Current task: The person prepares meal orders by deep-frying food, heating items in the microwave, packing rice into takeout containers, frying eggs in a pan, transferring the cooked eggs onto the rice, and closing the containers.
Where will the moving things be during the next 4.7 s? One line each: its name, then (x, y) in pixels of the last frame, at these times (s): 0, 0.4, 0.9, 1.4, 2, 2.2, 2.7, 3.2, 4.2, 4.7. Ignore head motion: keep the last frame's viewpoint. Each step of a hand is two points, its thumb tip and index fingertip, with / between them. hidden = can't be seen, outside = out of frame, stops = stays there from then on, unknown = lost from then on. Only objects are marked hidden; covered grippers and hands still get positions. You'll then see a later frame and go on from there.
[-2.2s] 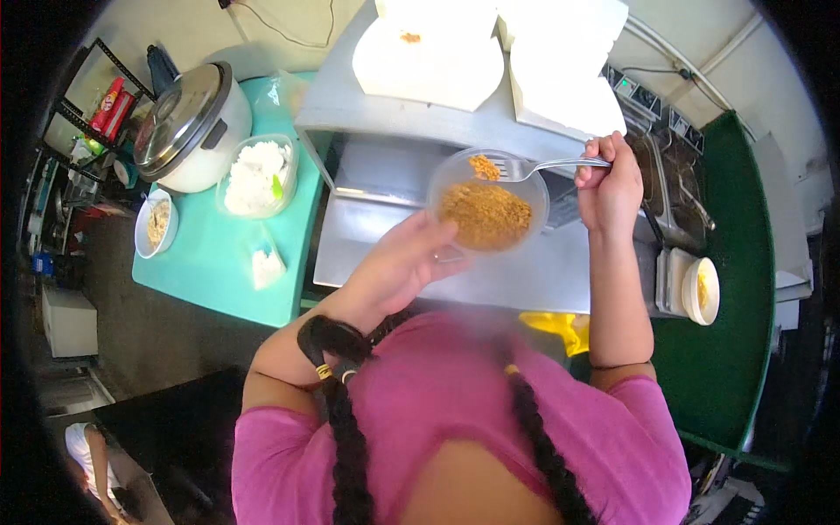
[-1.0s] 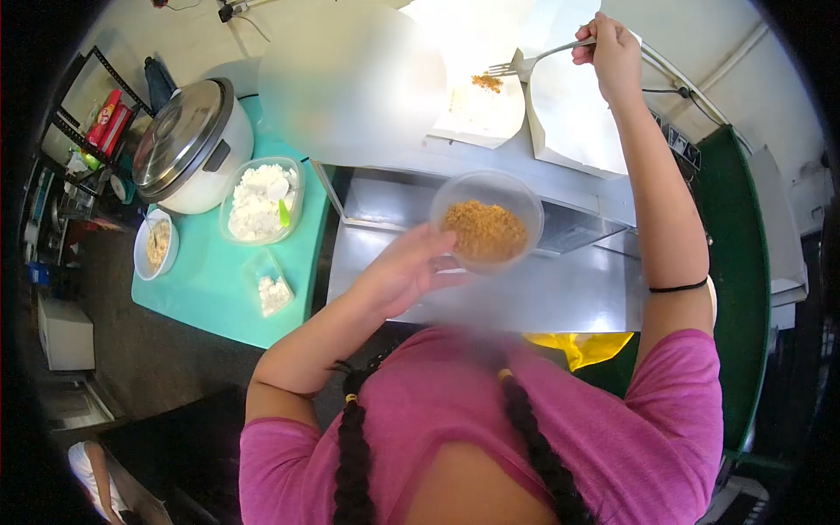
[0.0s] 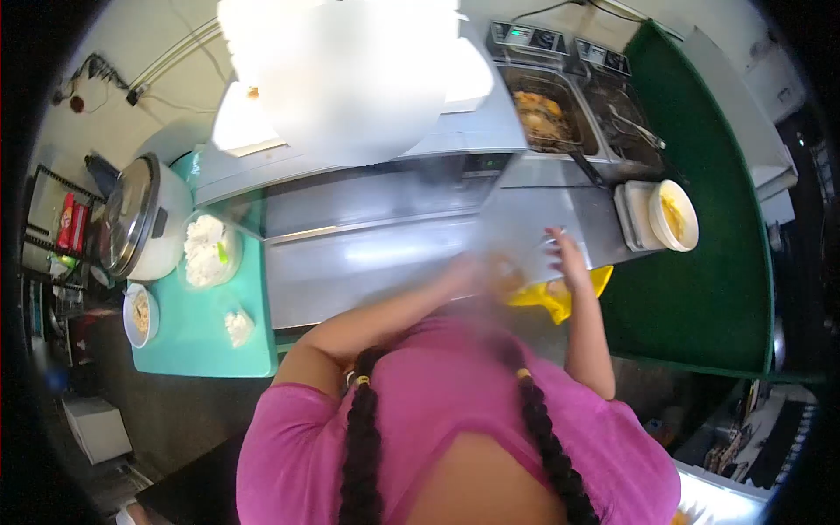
clear plastic tub of fried garlic: (500, 274) (546, 240) stops
metal fork: (549, 244) (568, 224) stops
white takeout box with rice: (252, 105) (252, 105) (252, 105) (252, 105) (259, 116) (229, 165) (324, 348) (371, 306) (454, 306) (454, 306)
left hand: (491, 267)/(488, 263) (553, 239)/(543, 237) (533, 524)/(628, 473) (224, 91)/(219, 91) (224, 120)/(231, 112) (189, 177)/(202, 161) (281, 348)/(286, 328) (339, 305)/(341, 287) (522, 400)/(529, 402) (621, 490)/(624, 492)
right hand: (555, 227)/(545, 232) (565, 226)/(560, 227) (559, 265)/(561, 258) (309, 131)/(327, 90) (292, 106)/(305, 103) (274, 164)/(286, 149) (386, 362)/(385, 334) (417, 322)/(419, 303) (542, 428)/(542, 422) outside

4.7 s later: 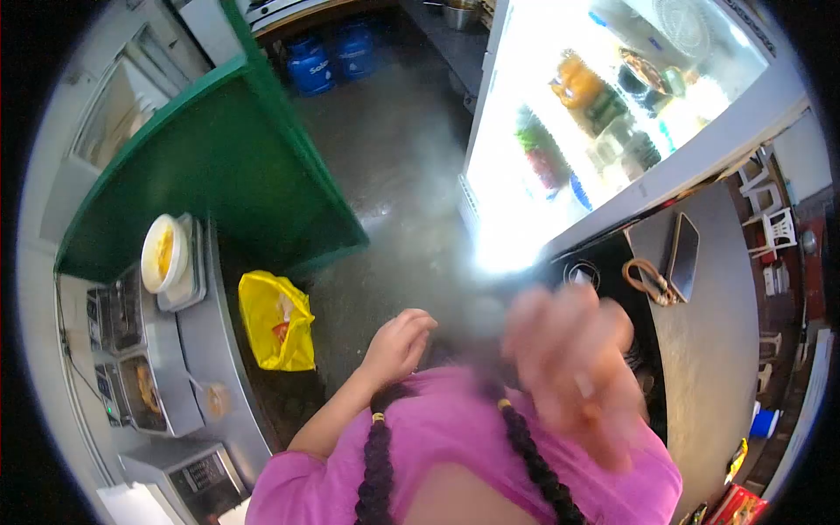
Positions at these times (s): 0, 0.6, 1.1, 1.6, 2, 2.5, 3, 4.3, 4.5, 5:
kitchen knife: hidden hidden hidden outside outside outside (509, 6) (524, 12) outside (506, 4)
left hand: (424, 331)/(431, 321) (385, 132)/(387, 134) (347, 128)/(345, 137) (314, 148)/(317, 153) (298, 86)/(295, 92) (355, 30)/(350, 36) outside outside stops
right hand: (609, 431)/(511, 400) outside outside outside outside outside outside outside outside outside

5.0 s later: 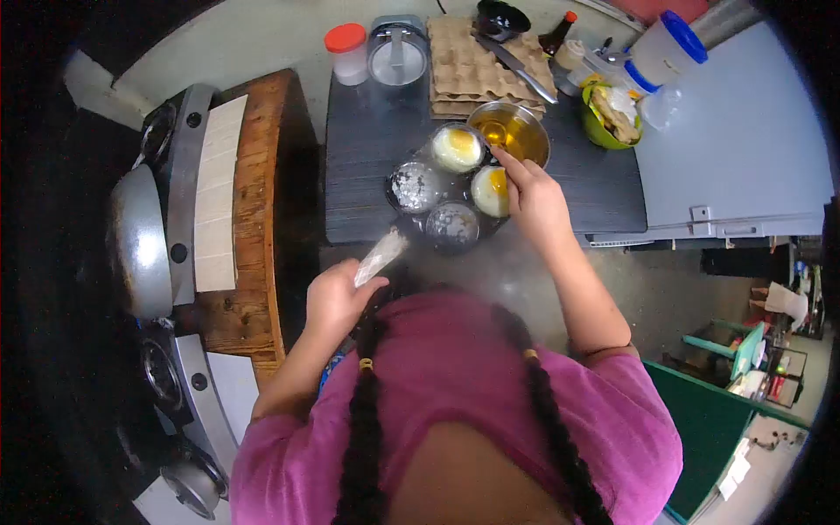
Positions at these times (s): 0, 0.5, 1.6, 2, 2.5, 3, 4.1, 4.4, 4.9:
four-cup egg pan with white handle: (453, 188) (486, 214) (497, 218) (512, 165) (485, 121) (365, 174) (260, 202) (260, 202) hidden
metal spoon: hidden (539, 172) (552, 172) (564, 137) (534, 95) (394, 125) (423, 126) (515, 145) (672, 279)
round fried egg: (457, 148) (499, 179) (513, 185) (523, 137) (501, 99) (384, 137) (405, 139) (469, 150) (638, 255)
round fried egg: (492, 190) (526, 232) (539, 240) (556, 177) (520, 114) (372, 165) (268, 180) (273, 179) (385, 197)
left hand: (384, 278)/(359, 276) (404, 282)/(376, 273) (402, 267)/(378, 254) (427, 219)/(404, 211) (403, 178)/(379, 176) (317, 262)/(301, 264) (265, 262)/(261, 271) (274, 265)/(269, 266) (382, 164)/(358, 167)
right hand: (514, 177)/(499, 145) (570, 177)/(552, 158) (573, 165)/(563, 163) (586, 140)/(577, 134) (555, 95)/(548, 93) (416, 113)/(408, 111) (447, 118)/(438, 118) (539, 146)/(529, 141) (680, 287)/(676, 279)

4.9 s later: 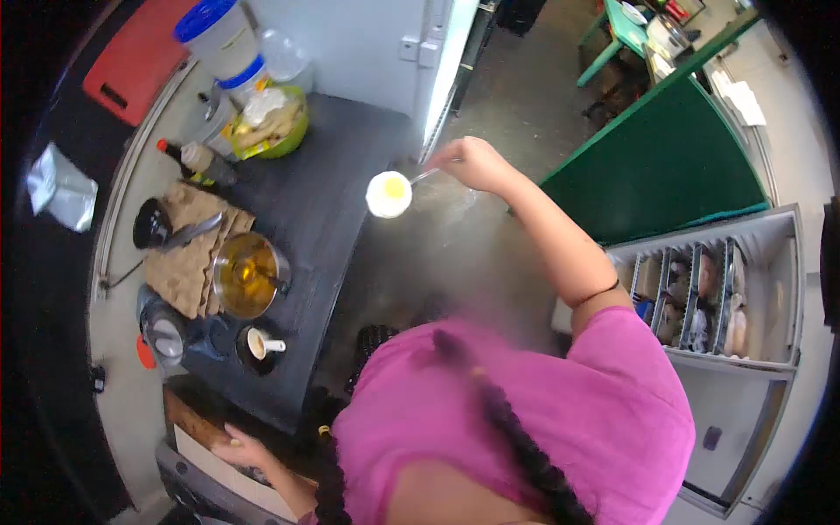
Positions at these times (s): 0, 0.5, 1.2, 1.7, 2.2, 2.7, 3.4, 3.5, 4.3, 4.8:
metal spoon: (421, 176) (531, 102) (555, 35) (582, 14) (614, 26) (661, 54) (669, 61) stops
round fried egg: (388, 194) (506, 100) (538, 28) (569, 8) (603, 19) (653, 48) (662, 56) stops
round fried egg: (249, 429) (295, 352) hidden hidden hidden hidden hidden hidden hidden hidden
left hand: (227, 420)/(227, 434) (384, 208)/(373, 212) (488, 51)/(487, 46) (525, 21)/(524, 18) outside (600, 6)/(601, 6) (630, 18)/(632, 19) (633, 18)/(635, 20) (653, 45)/(657, 48) (652, 48)/(659, 51)
right hand: (443, 161)/(431, 161) (551, 101)/(541, 99) (565, 36)/(562, 36) (590, 16)/(587, 16) (621, 29)/(619, 28) (667, 56)/(665, 56) (674, 65)/(673, 64) stops

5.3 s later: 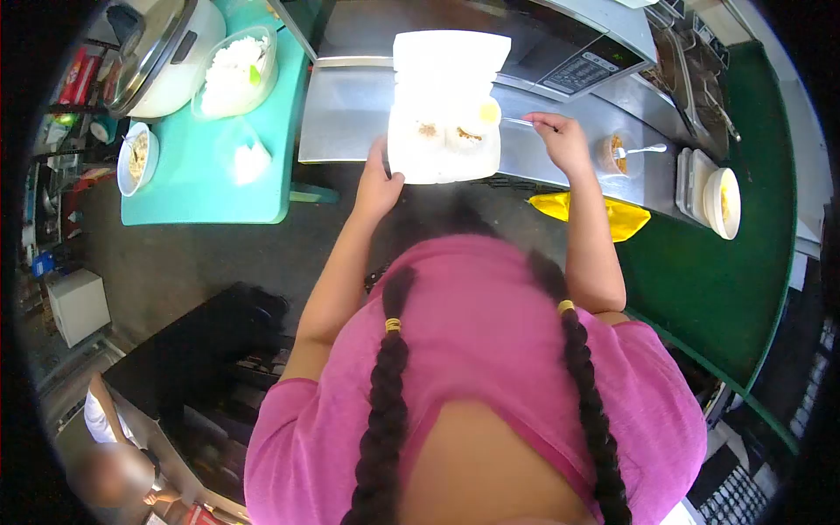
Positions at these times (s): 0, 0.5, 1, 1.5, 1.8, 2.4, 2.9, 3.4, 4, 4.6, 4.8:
metal spoon: (514, 121) (510, 112) (510, 117) (510, 123) (504, 121) (503, 122) (500, 135) (489, 119) (482, 103) (459, 113) (390, 112)
round fried egg: (482, 113) (476, 102) (473, 107) (474, 113) (469, 119) (464, 122) (465, 130) (458, 122) (451, 116) (427, 126) (361, 128)
left hand: (399, 169)/(388, 134) (390, 127)/(406, 112) (397, 128)/(412, 117) (393, 121)/(396, 115) (399, 129)/(391, 126) (377, 159)/(391, 134) (385, 163)/(390, 148) (339, 209)/(326, 199) (571, 514)/outside (187, 262)/(172, 252) (210, 224)/(204, 222)
right hand: (535, 119)/(528, 115) (536, 115)/(527, 110) (535, 118)/(524, 113) (535, 122)/(524, 117) (536, 121)/(524, 115) (541, 128)/(528, 121) (527, 138)/(519, 130) (506, 115)/(497, 112) (496, 98)/(487, 96) (464, 100)/(455, 101) (387, 100)/(378, 101)

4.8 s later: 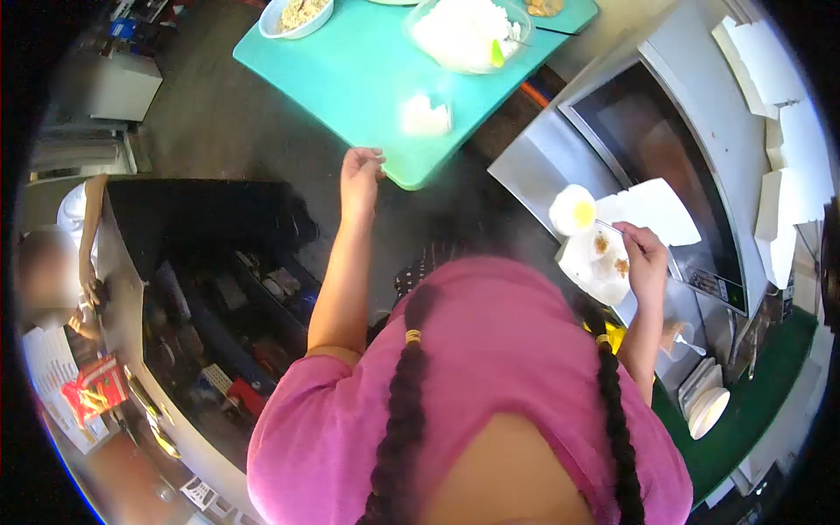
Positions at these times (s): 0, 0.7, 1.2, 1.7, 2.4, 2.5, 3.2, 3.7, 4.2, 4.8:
metal spoon: (608, 226) (451, 98) (445, 92) (442, 87) (449, 91) stops
round fried egg: (574, 210) (427, 96) stops
white rice paddle with green handle: (496, 51) (496, 51) (496, 51) (496, 51) (492, 43) (491, 43) (542, 100) (633, 294) (597, 272) (610, 268)
left hand: (379, 161)/(375, 154) (344, 159)/(348, 150) (342, 158)/(347, 148) (350, 157)/(354, 148) (359, 161)/(362, 152) (360, 163)/(364, 154) (448, 199)/(455, 194) (573, 245)/(577, 210) (574, 241)/(591, 223) (578, 248)/(595, 225)
right hand: (627, 232)/(619, 223) (461, 91)/(457, 90) (454, 85)/(458, 75) (450, 85)/(448, 72) (480, 39)/(497, 37) (480, 42)/(495, 42) (563, 132)/(559, 126) (646, 331)/(655, 309) (599, 315)/(609, 291) (617, 308)/(626, 285)

